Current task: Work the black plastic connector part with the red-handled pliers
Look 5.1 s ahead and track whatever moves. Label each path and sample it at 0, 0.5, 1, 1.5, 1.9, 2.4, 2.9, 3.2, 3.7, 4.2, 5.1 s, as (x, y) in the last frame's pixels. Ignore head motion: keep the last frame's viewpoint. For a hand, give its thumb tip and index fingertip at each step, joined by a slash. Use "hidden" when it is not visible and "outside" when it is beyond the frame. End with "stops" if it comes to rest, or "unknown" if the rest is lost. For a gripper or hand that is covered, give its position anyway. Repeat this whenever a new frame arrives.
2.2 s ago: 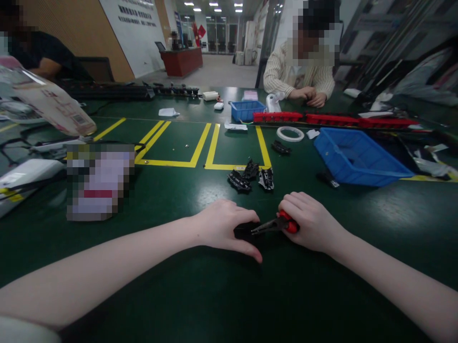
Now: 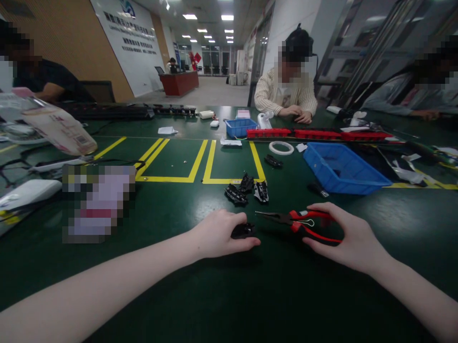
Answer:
red-handled needle-nose pliers: (297, 221) (290, 235) (290, 237) (292, 231) (288, 234) (288, 233) (289, 235) (288, 236) (288, 235) (290, 240) (292, 228)
black plastic connector part: (243, 232) (241, 233) (240, 234) (242, 222) (243, 226) (242, 226) (242, 226) (242, 226) (242, 227) (241, 231) (241, 226)
left hand: (260, 245)/(241, 236) (258, 250)/(241, 236) (256, 252)/(240, 235) (250, 237)/(249, 204) (254, 248)/(257, 205) (252, 245)/(258, 207) (251, 245)/(258, 207) (254, 249)/(257, 207) (253, 248)/(258, 208) (256, 258)/(256, 212) (251, 237)/(246, 223)
right hand: (306, 238)/(306, 211) (301, 251)/(297, 220) (304, 251)/(299, 222) (304, 247)/(300, 221) (300, 249)/(296, 222) (299, 248)/(294, 221) (301, 249)/(295, 220) (301, 248)/(295, 221) (305, 239)/(294, 219) (303, 251)/(295, 224) (299, 244)/(297, 220)

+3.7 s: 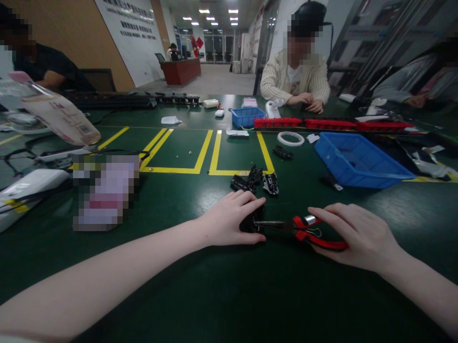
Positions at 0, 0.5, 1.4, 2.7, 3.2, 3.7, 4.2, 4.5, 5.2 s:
red-handled needle-nose pliers: (301, 229) (302, 233) (304, 222) (310, 223) (301, 213) (302, 211) (301, 214) stops
left hand: (264, 241)/(269, 201) (267, 251)/(267, 204) (262, 229)/(256, 215) (270, 237)/(252, 228) (269, 240)/(256, 222) (267, 235)/(262, 216) (267, 234)/(260, 219) (266, 234)/(262, 219) (263, 233)/(266, 217)
right hand: (318, 233)/(308, 212) (315, 245)/(308, 217) (312, 238)/(310, 213) (321, 231)/(320, 206) (311, 227)/(311, 203) (320, 215)/(310, 208) (322, 218)/(318, 213) (322, 228)/(308, 216) (321, 232)/(310, 224)

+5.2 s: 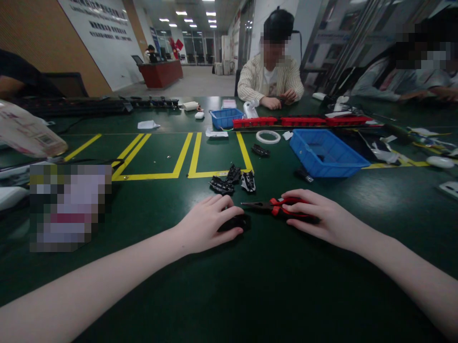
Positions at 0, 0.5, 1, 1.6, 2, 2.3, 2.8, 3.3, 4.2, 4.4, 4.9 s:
red-handled needle-nose pliers: (276, 208) (280, 208) (277, 253) (278, 241) (285, 266) (280, 239) (279, 244) (270, 237) (262, 241) (269, 243) (271, 243)
left hand: (240, 230)/(244, 214) (239, 225)/(243, 226) (294, 258)/(300, 260) (278, 235)/(303, 250) (290, 266)/(303, 302) (283, 239)/(295, 270) (302, 257)/(294, 250) (294, 253)/(283, 231) (287, 242)/(288, 231) (292, 251)/(300, 232) (296, 271)/(296, 243)
right hand: (293, 223)/(284, 216) (288, 222)/(286, 202) (289, 273)/(272, 248) (301, 320)/(272, 243) (294, 268)/(269, 258) (288, 251)/(275, 256) (292, 253)/(276, 243) (284, 263)/(281, 215) (291, 242)/(277, 216) (292, 236)/(278, 215) (294, 246)/(281, 222)

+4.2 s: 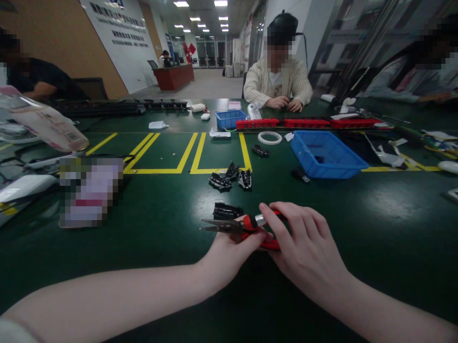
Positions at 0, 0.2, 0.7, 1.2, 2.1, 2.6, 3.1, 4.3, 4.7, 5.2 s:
red-handled needle-nose pliers: (248, 230) (254, 231) (257, 232) (275, 212) (274, 220) (273, 221) (273, 220) (270, 215) stops
black plastic connector part: (228, 212) (228, 212) (228, 212) (229, 218) (224, 222) (226, 222) (226, 221) stops
left hand: (270, 231)/(273, 223) (273, 238)/(282, 223) (275, 256)/(280, 234) (236, 231)/(239, 207) (236, 232)/(234, 216) (238, 231)/(235, 218) (237, 233)/(237, 216) stops
right hand: (277, 233)/(263, 208) (278, 228)/(263, 207) (279, 237)/(267, 214) (288, 219)/(282, 196) (283, 234)/(275, 207) (280, 237)/(277, 213) (280, 231)/(277, 210) (275, 226)/(273, 207) stops

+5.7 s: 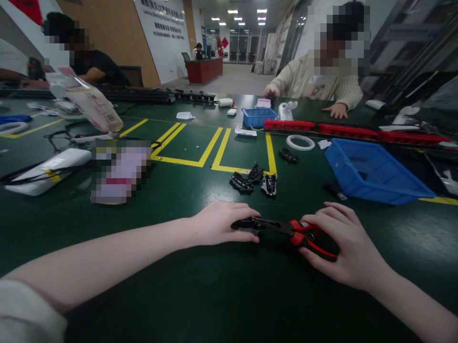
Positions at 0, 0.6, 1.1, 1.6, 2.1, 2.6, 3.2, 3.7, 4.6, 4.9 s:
red-handled needle-nose pliers: (297, 232) (294, 229) (295, 223) (308, 219) (286, 259) (288, 263) (287, 254) (300, 259) (308, 227) (306, 229)
black plastic connector part: (245, 225) (245, 218) (245, 216) (247, 216) (250, 216) (250, 216) (250, 216) (250, 216) (249, 217) (250, 225)
left hand: (257, 242)/(259, 221) (256, 232)/(255, 213) (254, 227)/(260, 202) (256, 227)/(260, 206) (291, 274)/(311, 283) (302, 277)/(316, 300) (298, 272)/(301, 246) (302, 301)/(318, 277) (258, 233)/(261, 210) (256, 238)/(263, 222)
right hand: (304, 247)/(301, 224) (299, 244)/(300, 222) (300, 237)/(303, 214) (308, 234)/(316, 208) (294, 271)/(290, 251) (300, 264)/(296, 263) (292, 257)/(293, 218) (309, 264)/(305, 237) (306, 240)/(308, 218) (302, 244)/(304, 219)

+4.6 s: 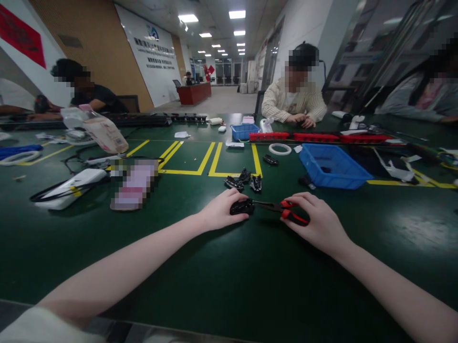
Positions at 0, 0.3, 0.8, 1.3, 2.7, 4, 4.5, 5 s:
red-handled needle-nose pliers: (286, 210) (285, 211) (286, 211) (282, 216) (280, 218) stops
black plastic connector part: (242, 208) (243, 213) (243, 215) (242, 216) (243, 218) stops
left hand: (249, 218)/(251, 201) (248, 221)/(253, 209) (246, 220)/(256, 208) (245, 221)/(254, 211) (251, 231)/(249, 215) (251, 237)/(253, 220) (251, 235)/(253, 219) (250, 235)/(256, 216)
right hand: (286, 219)/(285, 203) (283, 222)/(283, 204) (283, 223)/(283, 206) (281, 227)/(279, 211) (277, 229)/(279, 213) (275, 229)/(276, 214) (277, 229)/(278, 214) (275, 229)/(275, 218)

